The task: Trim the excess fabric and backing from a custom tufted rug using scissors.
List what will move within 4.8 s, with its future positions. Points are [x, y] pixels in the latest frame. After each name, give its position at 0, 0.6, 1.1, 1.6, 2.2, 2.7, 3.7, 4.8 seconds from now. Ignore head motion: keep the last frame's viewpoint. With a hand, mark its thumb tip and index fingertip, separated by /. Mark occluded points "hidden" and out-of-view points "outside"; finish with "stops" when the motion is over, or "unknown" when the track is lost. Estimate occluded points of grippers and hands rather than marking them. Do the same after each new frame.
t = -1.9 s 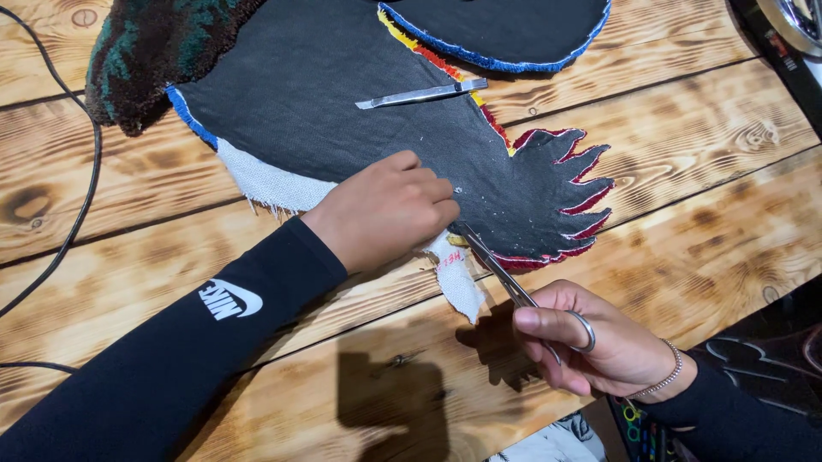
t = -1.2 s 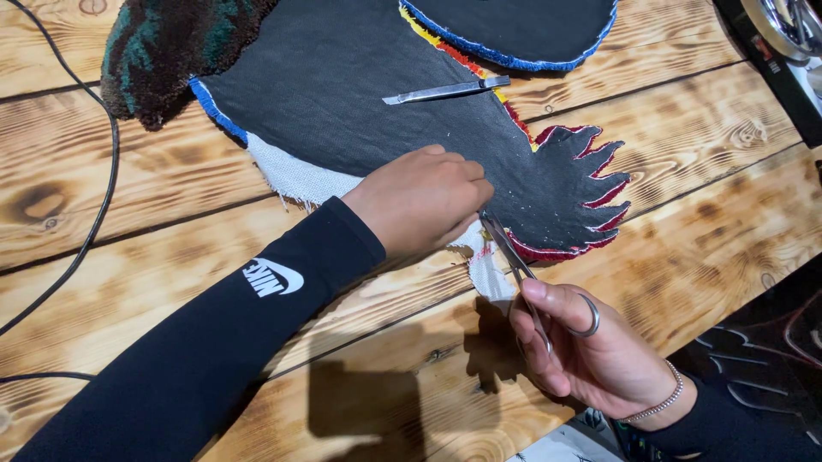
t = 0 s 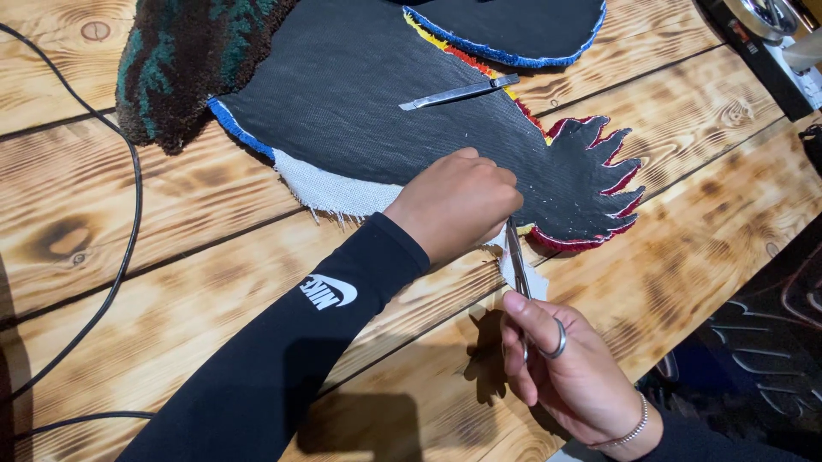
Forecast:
metal scissors: [521, 282] [513, 279] [518, 277] [511, 278] [519, 274] [533, 276] [532, 275] [578, 266]
right hand: [518, 295]/[513, 342] [510, 295]/[500, 342] [524, 288]/[511, 340] [506, 290]/[498, 332] [531, 283]/[509, 338] [547, 287]/[527, 334] [541, 284]/[533, 332] [577, 313]/[582, 328]

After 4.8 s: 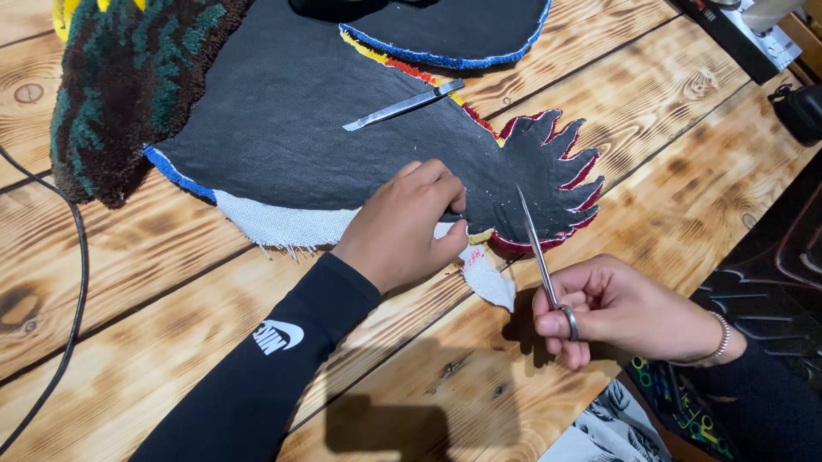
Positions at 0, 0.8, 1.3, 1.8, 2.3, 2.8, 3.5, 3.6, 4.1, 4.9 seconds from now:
metal scissors: [542, 267] [532, 209] [526, 206] [524, 207] [521, 212] [523, 214] [510, 217] [508, 215] stops
small black fabric scrap: hidden hidden hidden [455, 218] [455, 220] [453, 222] [450, 221] [448, 222] [447, 225] [436, 224]
left hand: [461, 226]/[450, 214] [457, 213]/[454, 216] [453, 214]/[452, 214] stops
right hand: [544, 314]/[552, 329] [594, 221]/[565, 191] [574, 216]/[563, 190] [574, 215]/[567, 191] [565, 223]/[556, 197] [569, 230]/[553, 199] [559, 225]/[546, 201] [560, 226]/[546, 201] [553, 228]/[547, 200] [551, 228]/[551, 199]

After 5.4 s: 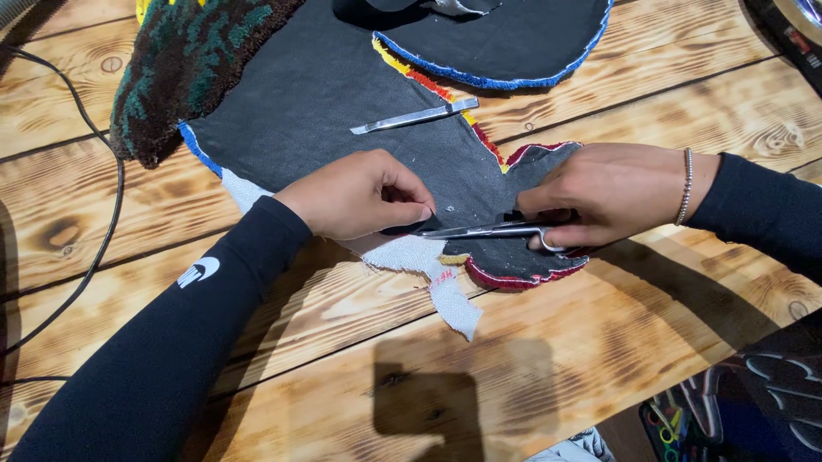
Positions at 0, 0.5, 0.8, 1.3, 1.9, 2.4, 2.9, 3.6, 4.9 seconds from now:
metal scissors: [491, 231] [523, 212] [542, 203] [545, 214] [516, 262] [518, 261] [515, 263] [609, 192] [547, 300]
white backing fabric flap: [450, 296] [450, 296] [450, 296] [450, 296] [450, 296] [403, 308] [438, 298] [496, 274] [477, 267]
small black fabric scrap: [414, 227] [411, 153] [421, 91] hidden hidden hidden hidden hidden hidden
left hand: [427, 218]/[431, 216] [409, 147]/[407, 149] [422, 79]/[414, 89] [438, 96]/[443, 83] [403, 271]/[408, 251] [414, 284]/[414, 265] [414, 275]/[415, 261] [456, 239]/[468, 209] [482, 234]/[486, 229]
right hand: [540, 253]/[540, 222] [566, 243]/[571, 206] [576, 239]/[579, 202] [586, 250]/[587, 216] [558, 294]/[566, 295] [565, 296]/[564, 295] [549, 301]/[566, 301] [601, 237]/[595, 243] [553, 333]/[540, 356]

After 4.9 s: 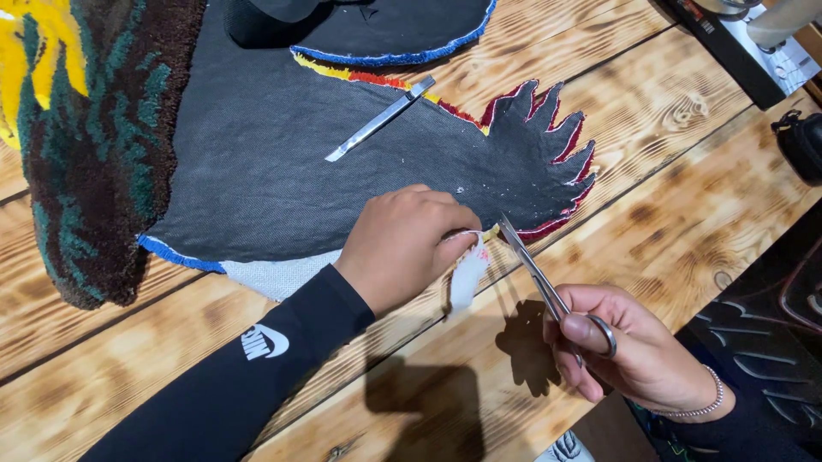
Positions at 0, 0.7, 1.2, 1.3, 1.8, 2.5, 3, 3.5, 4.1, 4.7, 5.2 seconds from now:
metal scissors: [546, 289] [567, 278] [548, 298] [534, 292] [525, 285] [512, 297] [512, 293] [514, 291] [512, 291] [518, 288] [506, 288]
white backing fabric flap: [469, 272] [494, 192] [492, 192] [494, 192] [495, 192] [498, 194] [494, 193] [494, 192] stops
left hand: [472, 239]/[472, 233] [472, 204]/[468, 205] [477, 211]/[467, 200] [478, 209]/[470, 203] [480, 207]/[472, 201] [481, 210]/[473, 205] [478, 208]/[470, 208] [479, 204]/[469, 209] [478, 203]/[467, 208] [476, 200]/[465, 203] [477, 199]/[462, 202]
right hand: [565, 319]/[552, 344] [616, 301]/[561, 340] [598, 319]/[554, 353] [582, 316]/[544, 351] [555, 296]/[527, 336] [512, 324]/[523, 355] [526, 318]/[528, 347] [527, 311]/[525, 352] [517, 321]/[521, 349] [530, 305]/[528, 346] [510, 314]/[514, 351]

